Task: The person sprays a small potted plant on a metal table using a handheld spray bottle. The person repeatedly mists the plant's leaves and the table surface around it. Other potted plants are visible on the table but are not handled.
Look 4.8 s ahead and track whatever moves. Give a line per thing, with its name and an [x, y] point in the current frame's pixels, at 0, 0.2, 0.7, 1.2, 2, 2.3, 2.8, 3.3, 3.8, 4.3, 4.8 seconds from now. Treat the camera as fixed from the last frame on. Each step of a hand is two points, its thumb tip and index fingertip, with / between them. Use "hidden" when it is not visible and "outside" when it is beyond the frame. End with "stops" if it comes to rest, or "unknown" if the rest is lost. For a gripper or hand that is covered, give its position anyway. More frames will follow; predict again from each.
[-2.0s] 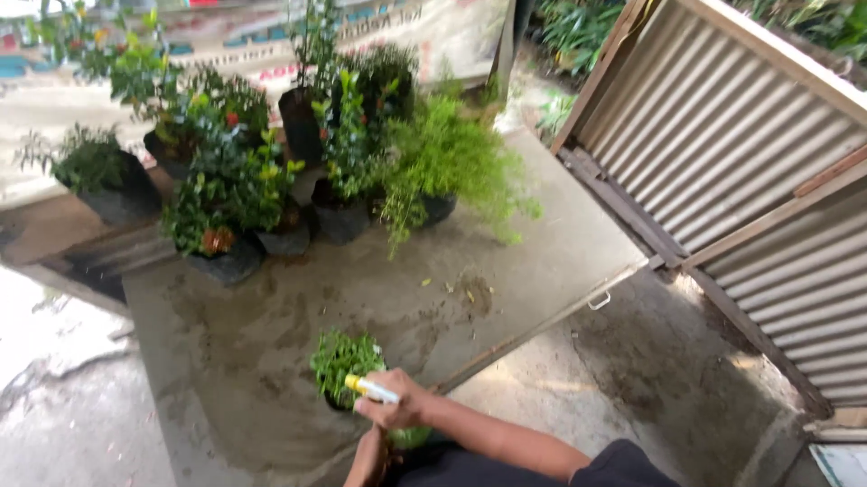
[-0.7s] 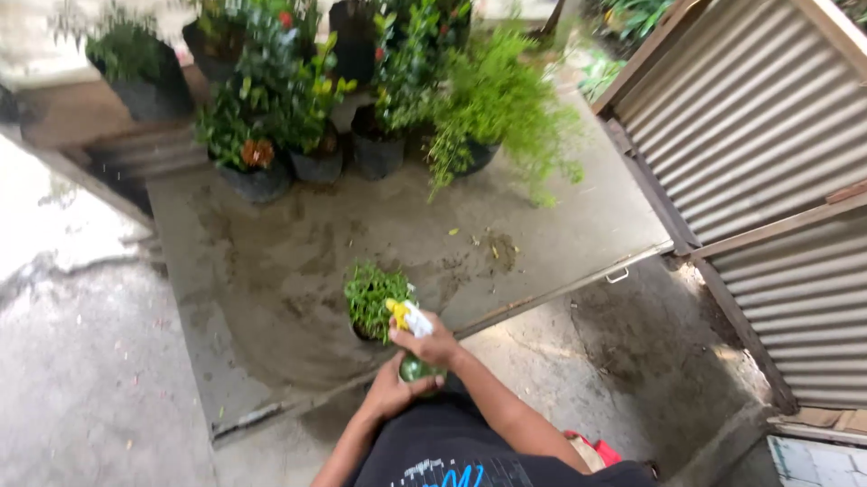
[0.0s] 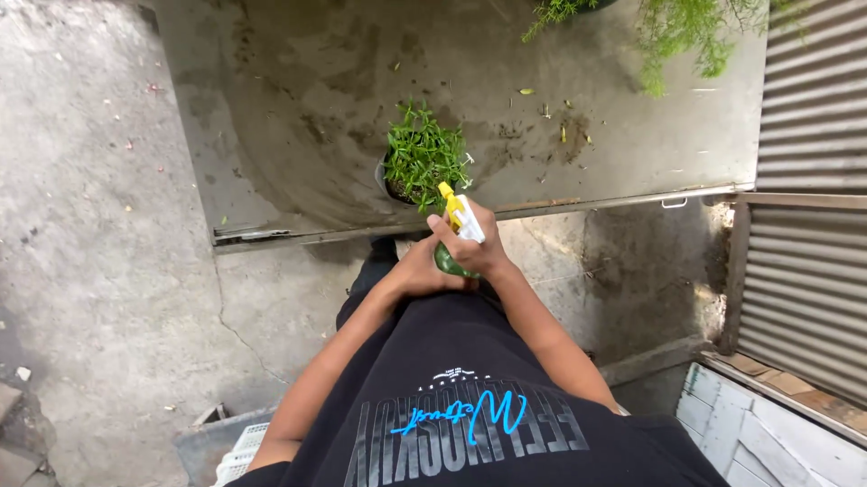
green spray bottle with white and yellow nozzle: [458, 239] [461, 238] [459, 231] [466, 216] [493, 202] [490, 203] [474, 218] [465, 238] [446, 241] [448, 242] [464, 237]
left hand: [465, 284]/[465, 242] [472, 284]/[468, 248] [479, 271]/[469, 228] [475, 249]/[461, 217] [513, 229]/[487, 212] [509, 231]/[488, 216] [481, 245]/[473, 231] [466, 264]/[463, 247] [445, 266]/[440, 247] [446, 268]/[442, 244] [462, 265]/[452, 239]
right hand: [433, 220]/[447, 222] [435, 223]/[449, 225] [435, 222]/[451, 223] [444, 205]/[454, 201] [474, 193]/[485, 190] [473, 194]/[483, 190] [459, 210]/[469, 205] [453, 230]/[465, 230] [427, 231]/[440, 230] [425, 229]/[437, 227] [439, 227]/[453, 225]

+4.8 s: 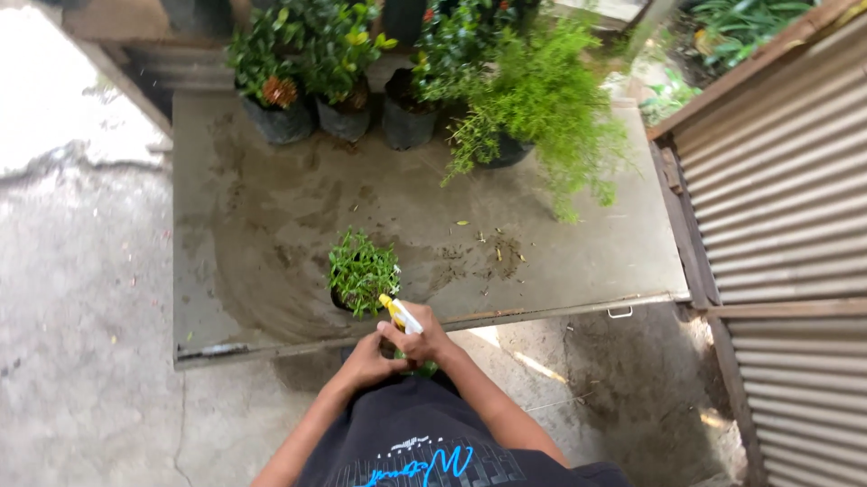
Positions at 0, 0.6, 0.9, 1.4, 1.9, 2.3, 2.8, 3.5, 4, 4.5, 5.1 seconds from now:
green spray bottle with white and yellow nozzle: [409, 337] [428, 313] [445, 299] [429, 289] [420, 293] [410, 316] [400, 336] [401, 331] [419, 323] [442, 313] [454, 299]
left hand: [410, 364]/[404, 341] [430, 337]/[422, 318] [448, 323]/[435, 304] [435, 309]/[421, 291] [425, 317]/[413, 296] [406, 336]/[404, 319] [394, 355]/[394, 336] [397, 347]/[397, 329] [415, 339]/[413, 323] [433, 329]/[426, 311] [448, 316]/[443, 308]
right hand: [382, 327]/[396, 325] [402, 302]/[415, 298] [419, 289]/[432, 286] [406, 283]/[419, 276] [394, 287]/[402, 279] [384, 301]/[395, 300] [374, 320]/[387, 322] [375, 314]/[390, 316] [399, 307]/[406, 305] [433, 291]/[434, 289] [437, 290]/[447, 288]

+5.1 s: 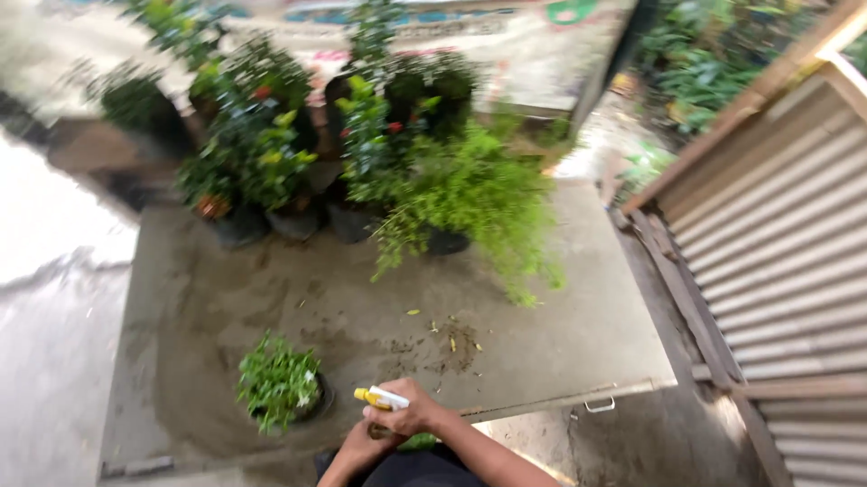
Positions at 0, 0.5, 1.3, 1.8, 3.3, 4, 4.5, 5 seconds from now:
green spray bottle with white and yellow nozzle: [400, 417] [407, 398] [413, 386] [403, 411] [334, 450] [302, 465] [292, 473] [285, 471]
left hand: [401, 434]/[399, 422] [413, 410]/[393, 384] [421, 398]/[391, 355] [403, 425]/[400, 403] [343, 458]/[315, 417] [307, 473]/[293, 464] [297, 481]/[289, 461] [289, 483]/[286, 454]
right hand: [366, 414]/[381, 410] [381, 391]/[380, 383] [393, 370]/[390, 362] [379, 416]/[382, 394] [295, 466]/[308, 433] [270, 476]/[283, 441] [262, 478]/[271, 449] [256, 476]/[268, 458]

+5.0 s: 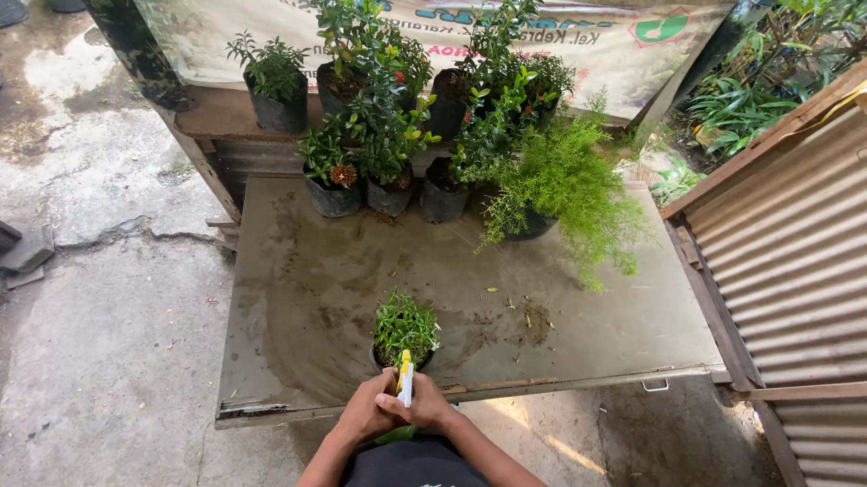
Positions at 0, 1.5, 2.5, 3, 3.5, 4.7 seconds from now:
green spray bottle with white and yellow nozzle: [402, 400] [382, 400] [381, 397] [379, 396] [379, 395] [398, 390]
left hand: [407, 411]/[402, 387] [384, 405]/[384, 382] [385, 402]/[379, 382] stops

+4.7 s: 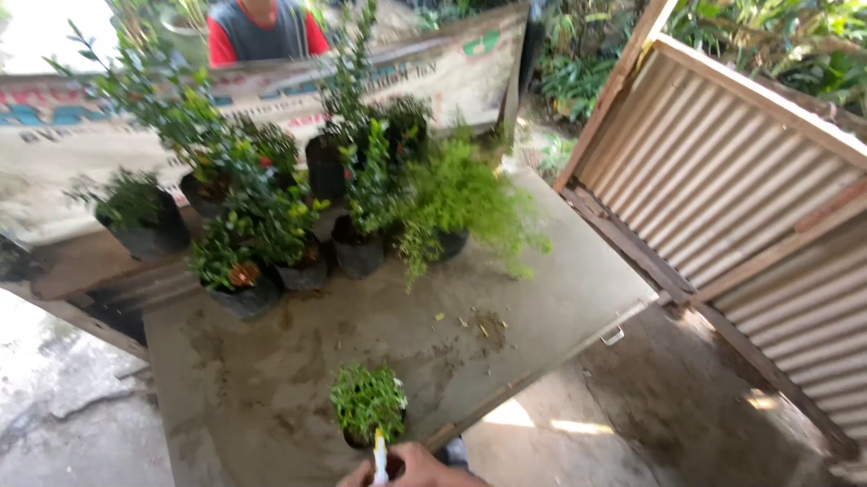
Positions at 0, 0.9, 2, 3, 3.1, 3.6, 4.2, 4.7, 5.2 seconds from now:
green spray bottle with white and yellow nozzle: [381, 467] outside outside [450, 394] [454, 385] [457, 389] [464, 378] stops
right hand: [364, 481]/[364, 463] outside/[372, 480] outside/[377, 473] [447, 398]/[431, 376] [452, 383]/[435, 366] [447, 388]/[424, 372] [454, 379]/[439, 365] [450, 377]/[434, 365] [450, 383]/[444, 370]

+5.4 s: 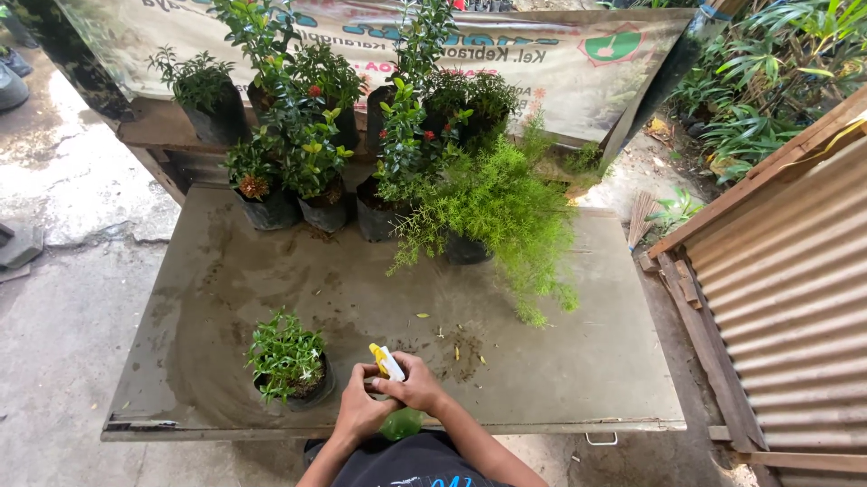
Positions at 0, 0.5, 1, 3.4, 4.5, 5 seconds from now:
green spray bottle with white and yellow nozzle: [394, 391] [404, 390] [408, 391] [419, 410] [369, 413] [340, 425]
right hand: [377, 383]/[378, 367] [392, 379]/[385, 359] [393, 374]/[385, 364] [395, 401]/[405, 401] [340, 396]/[353, 405] [311, 410]/[318, 413]

